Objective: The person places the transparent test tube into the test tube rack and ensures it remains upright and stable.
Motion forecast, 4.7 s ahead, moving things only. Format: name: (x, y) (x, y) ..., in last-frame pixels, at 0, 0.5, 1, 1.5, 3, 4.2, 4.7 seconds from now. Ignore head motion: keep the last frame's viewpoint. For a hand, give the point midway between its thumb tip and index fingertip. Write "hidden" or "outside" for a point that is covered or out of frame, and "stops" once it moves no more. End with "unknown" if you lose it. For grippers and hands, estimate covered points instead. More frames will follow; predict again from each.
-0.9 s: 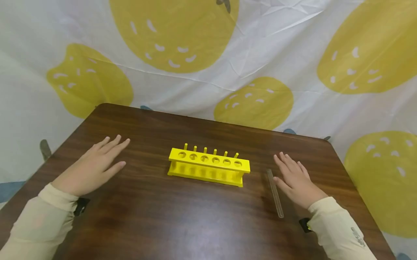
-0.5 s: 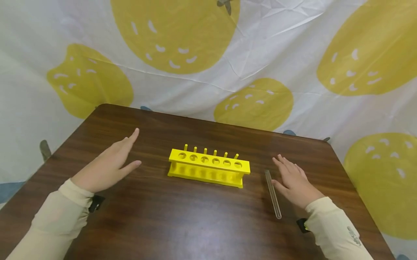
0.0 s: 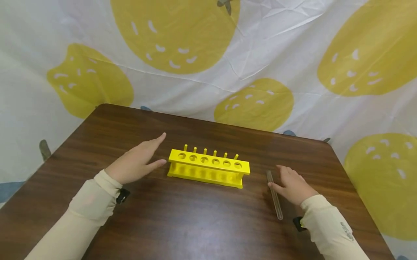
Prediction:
transparent test tube: (275, 195) (275, 195) (275, 195) (273, 196) (269, 171) (262, 152) (256, 147)
left hand: (170, 147) (178, 151) (181, 153) (182, 154) unknown
right hand: (271, 173) (270, 176) (270, 176) (268, 179) (268, 154) (267, 137) (263, 136)

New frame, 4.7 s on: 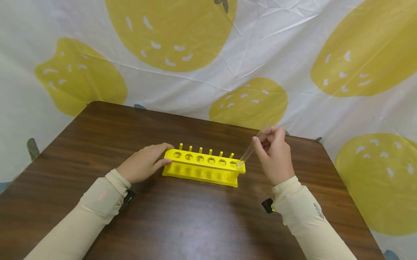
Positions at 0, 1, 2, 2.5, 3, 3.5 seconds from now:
transparent test tube: (252, 147) (239, 155) (235, 160) (234, 162) (234, 162) hidden
right hand: (259, 135) (244, 147) (240, 153) stops

